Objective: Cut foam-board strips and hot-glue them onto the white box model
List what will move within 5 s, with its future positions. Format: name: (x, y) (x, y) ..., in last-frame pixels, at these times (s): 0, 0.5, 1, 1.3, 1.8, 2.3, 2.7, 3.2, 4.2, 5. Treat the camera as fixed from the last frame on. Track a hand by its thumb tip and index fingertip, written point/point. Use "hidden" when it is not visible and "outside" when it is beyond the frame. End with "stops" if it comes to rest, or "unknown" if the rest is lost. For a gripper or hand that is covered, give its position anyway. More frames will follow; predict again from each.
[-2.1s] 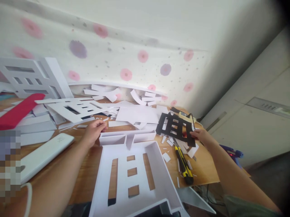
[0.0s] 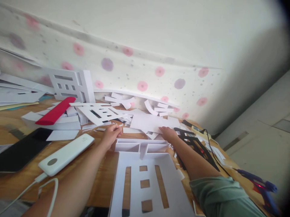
large white foam-board sheet: (152, 124) (158, 120) (185, 108) (199, 117) (223, 125) (221, 127) (219, 129) (231, 130) (169, 133) (169, 133)
left hand: (123, 126)/(122, 129) (123, 126)/(123, 128) (124, 127)/(121, 130) (125, 128)/(123, 131) (123, 127)/(121, 131) (131, 133)/(129, 135) (132, 137)/(130, 135) (131, 134)/(130, 133) (137, 159)/(142, 161) (135, 157)/(143, 162)
right hand: (160, 135)/(160, 131) (172, 119)/(174, 118) (200, 123)/(200, 124) (210, 135)/(207, 135) (225, 157)/(232, 160) unknown

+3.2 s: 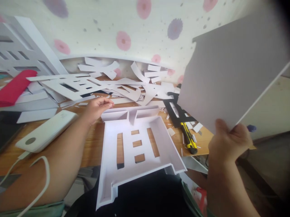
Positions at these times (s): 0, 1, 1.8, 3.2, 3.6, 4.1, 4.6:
large white foam-board sheet: (231, 75) (160, 98) (160, 98) (160, 98) (160, 98) (160, 98) (159, 92)
left hand: (113, 103)/(113, 104) (126, 126)/(131, 128) (124, 125)/(133, 128) (114, 106)/(115, 107) (113, 115)/(114, 111) (115, 112)/(115, 109) (108, 101)/(108, 102)
right hand: (217, 121)/(220, 128) (165, 115)/(163, 110) (165, 130)/(160, 123) (172, 138)/(169, 133) (179, 140)/(174, 134) (175, 122)/(173, 113) (172, 105)/(169, 102)

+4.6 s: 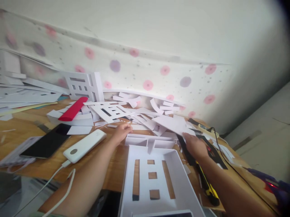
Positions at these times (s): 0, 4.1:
large white foam-board sheet: (174, 125) (182, 130)
left hand: (133, 127)/(132, 127) (110, 131)/(113, 135)

